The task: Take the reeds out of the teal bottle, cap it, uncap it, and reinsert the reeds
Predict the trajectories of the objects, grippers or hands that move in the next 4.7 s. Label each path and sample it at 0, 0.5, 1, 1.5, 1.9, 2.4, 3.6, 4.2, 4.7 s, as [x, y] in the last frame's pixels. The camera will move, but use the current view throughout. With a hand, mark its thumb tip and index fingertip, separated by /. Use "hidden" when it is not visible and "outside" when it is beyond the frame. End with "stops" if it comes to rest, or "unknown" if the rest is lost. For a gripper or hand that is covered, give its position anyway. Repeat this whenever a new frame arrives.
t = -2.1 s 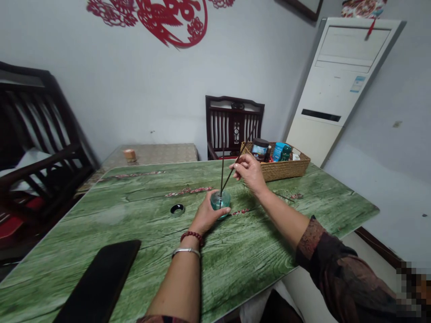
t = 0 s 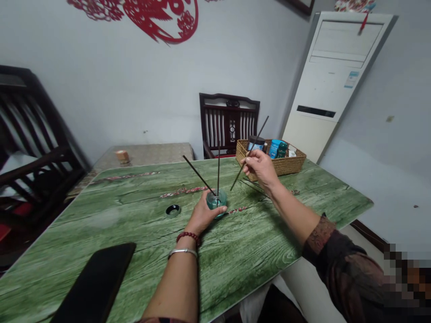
thin dark reed: [249, 153] [216, 172] [208, 175] [208, 175] [208, 175] [208, 175] hidden hidden hidden
thin dark reed: hidden hidden hidden [258, 195] [254, 177] [231, 162] [215, 169] stops
thin dark reed: hidden hidden hidden hidden hidden hidden [266, 193] [257, 190] [230, 164]
right hand: [245, 158]/[248, 158] [217, 178]/[219, 175] [265, 191]/[262, 190] [258, 197]/[260, 194] [253, 179]/[251, 177] [228, 162]/[233, 162] [268, 194]/[267, 193] [258, 190]/[257, 192] [230, 159]/[234, 158]

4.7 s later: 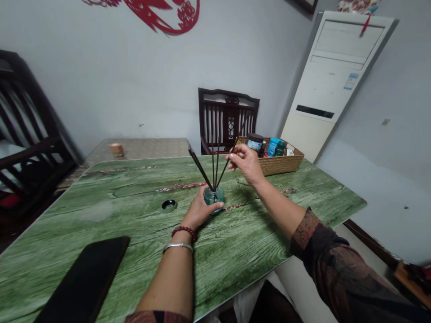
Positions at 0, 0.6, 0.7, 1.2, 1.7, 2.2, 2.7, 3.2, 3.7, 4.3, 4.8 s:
teal glass bottle: [214, 198] [214, 198] [214, 198] [214, 198] [214, 198] [214, 198] [213, 198] [214, 199] [217, 196] [215, 173] [218, 171]
bunch of dark reeds: hidden hidden hidden hidden hidden hidden hidden [207, 167] [203, 166] [208, 146] [212, 144]
thin dark reed: [228, 160] [218, 167] [217, 167] [210, 163] [210, 163] hidden hidden hidden hidden hidden hidden
thin dark reed: hidden [267, 189] [267, 189] [267, 189] [266, 188] [260, 157] [219, 153] hidden hidden hidden hidden
left hand: [223, 203]/[213, 188] [223, 203]/[214, 188] [223, 203]/[214, 188] [223, 203]/[213, 189] [223, 203]/[213, 190] [223, 203]/[213, 189] [223, 204]/[214, 190] [223, 204]/[213, 189] [221, 201]/[210, 189] [220, 175]/[211, 169] [202, 181]/[195, 174]
right hand: [228, 155]/[232, 154] [217, 167]/[219, 168] [216, 169]/[219, 171] [242, 172]/[241, 174] [266, 190]/[264, 191] [247, 160]/[247, 158] [216, 163]/[220, 161] [226, 187]/[226, 181] [240, 197]/[238, 198] [236, 200]/[237, 199] [241, 196]/[242, 194]

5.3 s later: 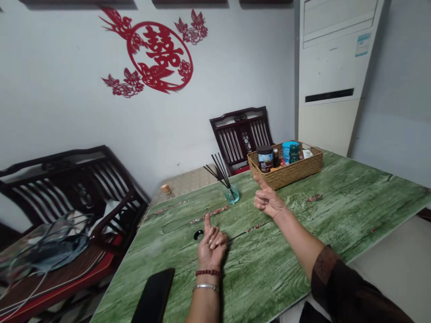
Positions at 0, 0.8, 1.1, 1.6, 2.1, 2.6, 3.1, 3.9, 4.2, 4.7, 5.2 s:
teal glass bottle: [232, 195] [232, 195] [237, 198] [243, 202] [245, 235] [248, 228] [248, 228] [233, 224] [233, 225] [231, 227] [230, 228]
ring-shaped bottle cap: [199, 235] [199, 235] [199, 235] [199, 235] [199, 235] [199, 235] [208, 228] [225, 216] [229, 216] stops
bunch of dark reeds: [221, 173] [221, 173] [224, 176] [228, 180] [226, 208] [252, 175] [279, 199] [285, 204] stops
left hand: [215, 229]/[208, 216] [226, 202]/[213, 196] unknown
right hand: [258, 197]/[253, 181] [255, 205]/[253, 198] [252, 203]/[251, 199] [252, 205]/[254, 194] [229, 224]/[229, 220] [237, 179]/[238, 185] [285, 203]/[283, 200] [230, 240]/[232, 216] stops

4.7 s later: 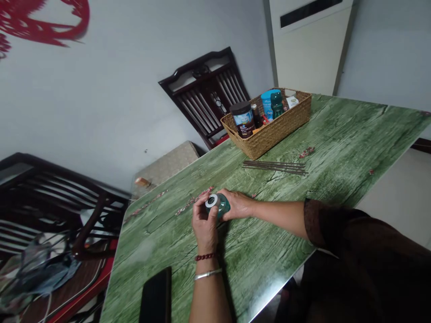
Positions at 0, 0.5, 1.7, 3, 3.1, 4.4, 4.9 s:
teal glass bottle: [220, 206] [219, 208] [221, 206] [222, 205] [222, 206] [238, 200] [223, 206]
left hand: [216, 205]/[209, 198] [211, 206]/[210, 196] [233, 211]/[215, 193] [218, 205]/[209, 200] [219, 205]/[210, 199] unknown
right hand: [219, 221]/[215, 197] [218, 221]/[215, 197] [219, 208]/[208, 206] [222, 221]/[217, 197] [223, 220]/[217, 197] [235, 210]/[231, 196] [223, 220]/[218, 198]

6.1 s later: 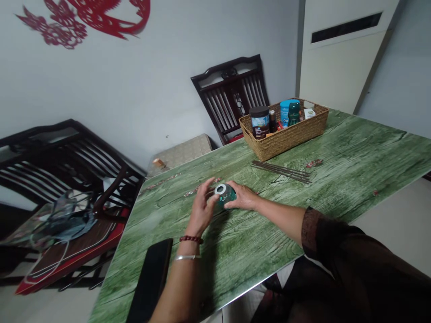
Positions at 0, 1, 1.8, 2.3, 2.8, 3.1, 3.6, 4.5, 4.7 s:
left hand: [219, 192]/[215, 178] [214, 220]/[205, 233] [207, 203]/[197, 196] [222, 195]/[221, 181] [227, 194]/[216, 180] [207, 193]/[210, 178] [199, 193]/[205, 180] [221, 197]/[211, 178] [221, 196]/[211, 178]
right hand: [224, 208]/[223, 187] [249, 190]/[263, 197] [234, 202]/[241, 191] [225, 207]/[224, 187] stops

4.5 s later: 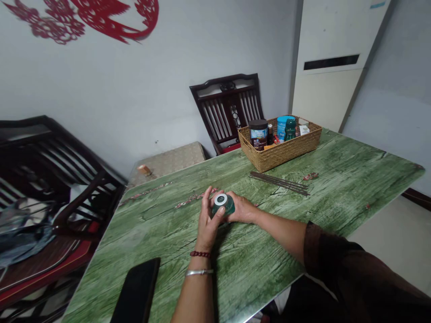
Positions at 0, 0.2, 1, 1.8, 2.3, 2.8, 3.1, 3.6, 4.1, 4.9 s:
ring-shaped bottle cap: [221, 199] [220, 199] [196, 211] [198, 218] stops
thin dark reed: hidden hidden hidden hidden [273, 186] [242, 156] [222, 169] [217, 177] stops
thin dark reed: hidden hidden hidden hidden hidden hidden hidden hidden [276, 188] [233, 157]
left hand: [224, 208]/[211, 188] [223, 207]/[212, 189] [202, 212]/[196, 203] [233, 205]/[217, 190] [234, 206]/[220, 191] stops
right hand: [221, 222]/[222, 198] [222, 222]/[221, 198] [222, 223]/[222, 197] [275, 181]/[274, 178] [275, 187]/[275, 186] [236, 167]/[240, 165] [219, 176]/[224, 175] [255, 178]/[254, 179] [276, 188]/[276, 188] [228, 166]/[233, 161]

